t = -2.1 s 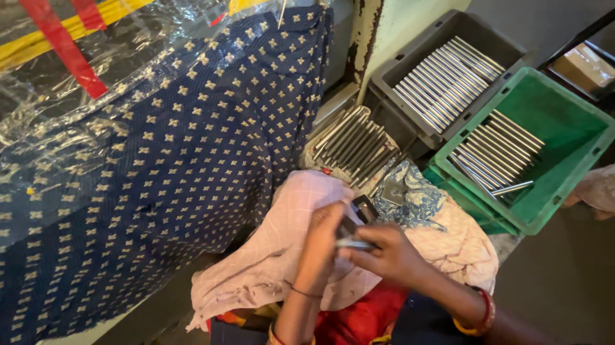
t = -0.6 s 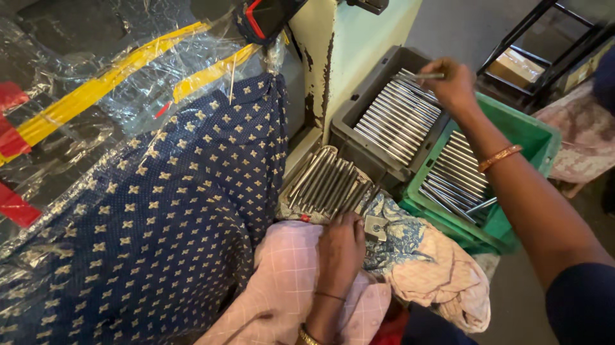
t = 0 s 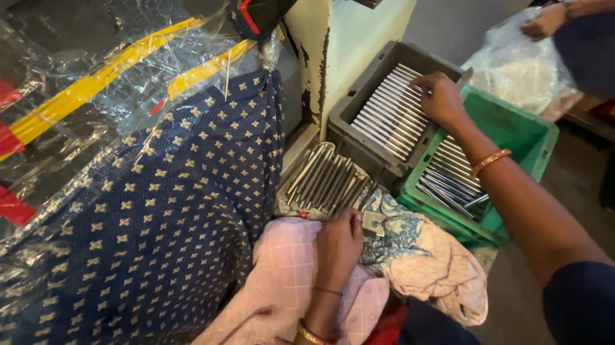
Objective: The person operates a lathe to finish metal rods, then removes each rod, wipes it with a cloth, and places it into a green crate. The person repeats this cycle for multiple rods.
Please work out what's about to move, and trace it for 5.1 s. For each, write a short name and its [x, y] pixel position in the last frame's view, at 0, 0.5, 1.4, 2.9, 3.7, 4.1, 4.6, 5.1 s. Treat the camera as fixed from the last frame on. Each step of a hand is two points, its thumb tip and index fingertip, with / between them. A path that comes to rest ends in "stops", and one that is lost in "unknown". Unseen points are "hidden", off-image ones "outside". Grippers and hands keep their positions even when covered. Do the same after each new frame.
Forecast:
blue and white floral cloth: [392, 232] [392, 232] [385, 295] outside outside outside outside outside
left hand: [357, 217]/[356, 214] [333, 230]/[342, 225] [305, 292]/[322, 266] outside/[322, 322] [309, 316]/[318, 292] [303, 298]/[309, 278] [306, 295]/[312, 277] [312, 290]/[316, 274]
right hand: [424, 94]/[412, 82] [418, 263]/[400, 232] [478, 271]/[457, 249] outside outside outside outside outside

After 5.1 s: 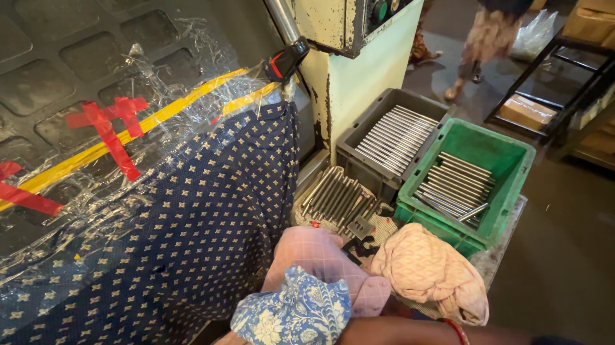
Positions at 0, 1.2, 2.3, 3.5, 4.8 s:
blue and white floral cloth: [293, 311] [316, 301] [316, 303] [277, 298] [334, 276]
left hand: [315, 251]/[319, 243] [312, 248]/[316, 241] [316, 249]/[320, 242] [305, 277]/[309, 270] outside/[278, 283]
right hand: outside [321, 335]/[278, 330] outside/[297, 342] [330, 274]/[292, 285] [376, 238]/[349, 235]

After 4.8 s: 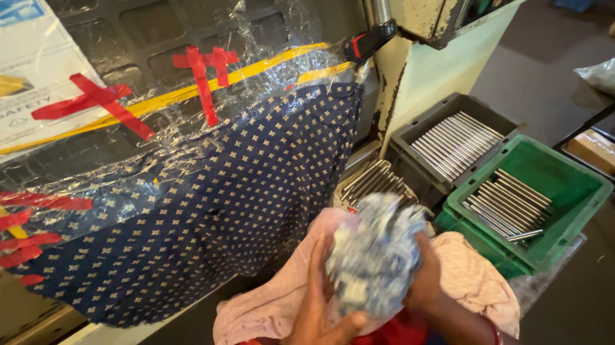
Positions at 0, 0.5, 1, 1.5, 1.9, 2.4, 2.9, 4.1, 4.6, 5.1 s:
blue and white floral cloth: [375, 257] [355, 285] [324, 285] [290, 287] [350, 309] [261, 296] [354, 256] [442, 233] stops
black snap gauge: [392, 237] [392, 237] [392, 237] [392, 237] [392, 237] [392, 237] [392, 237] [380, 225] [392, 244] [392, 244]
left hand: [354, 313]/[326, 247] [339, 262]/[360, 272] [281, 266]/[314, 277] [238, 271]/[261, 268] [303, 256]/[317, 262] [214, 265]/[211, 254] [352, 258]/[335, 216] [269, 272]/[280, 263] [272, 273]/[284, 265] [276, 274]/[288, 267]
right hand: [418, 233]/[390, 225] [367, 281]/[358, 269] [320, 318]/[315, 287] [304, 336]/[290, 324] [326, 324]/[289, 284] [323, 342]/[298, 307] [366, 277]/[341, 253] [390, 229]/[381, 214] [393, 226]/[385, 218] [396, 222]/[389, 207]

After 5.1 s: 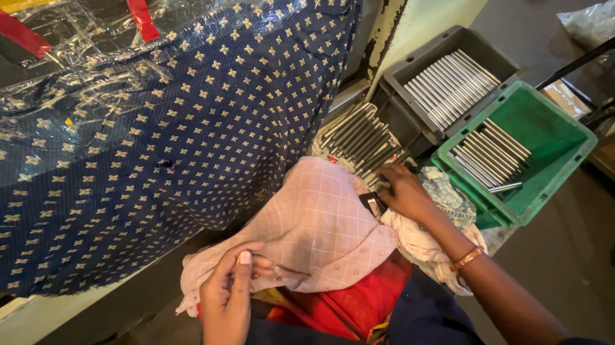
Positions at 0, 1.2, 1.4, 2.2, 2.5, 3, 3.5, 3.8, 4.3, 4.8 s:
dark unfinished metal rod: hidden [400, 157] [370, 176] [342, 238] [348, 212] [338, 212] [387, 150] outside outside outside
left hand: [246, 255]/[260, 246] [280, 262]/[296, 257] [290, 264]/[305, 253] [287, 254]/[318, 221] [282, 250]/[315, 225] [272, 273]/[325, 235] [263, 269]/[309, 239] [271, 254]/[315, 238] [223, 133]/[252, 111] outside
right hand: [383, 189]/[376, 172] [395, 166]/[414, 151] [367, 188]/[379, 162] [338, 247]/[328, 227] [345, 227]/[341, 196] [353, 207]/[329, 205] [403, 84]/[376, 107] outside outside outside

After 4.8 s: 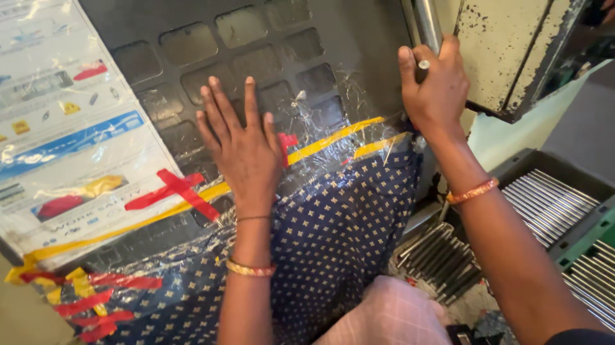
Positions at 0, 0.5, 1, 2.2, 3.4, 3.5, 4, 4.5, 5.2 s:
right hand: [400, 51]/[411, 55] [405, 61]/[411, 64] [406, 60]/[412, 65] [404, 60]/[413, 68] [403, 64]/[412, 70] stops

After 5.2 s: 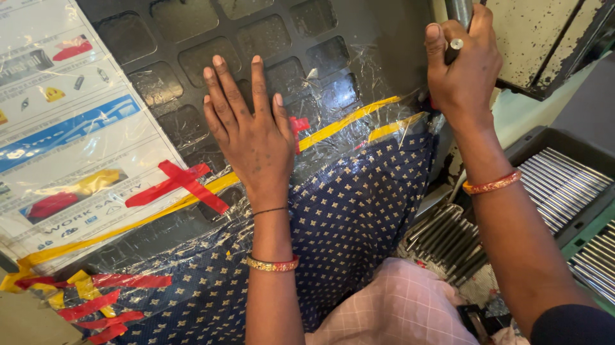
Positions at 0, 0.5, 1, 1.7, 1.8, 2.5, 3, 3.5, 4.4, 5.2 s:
left hand: [275, 94]/[253, 57] [274, 95]/[251, 57] [274, 93]/[252, 56] [274, 92]/[251, 56] [274, 93]/[253, 56] [274, 92]/[253, 57] [275, 92]/[252, 57] [274, 93]/[252, 57] [274, 93]/[253, 55] [289, 84]/[269, 46]

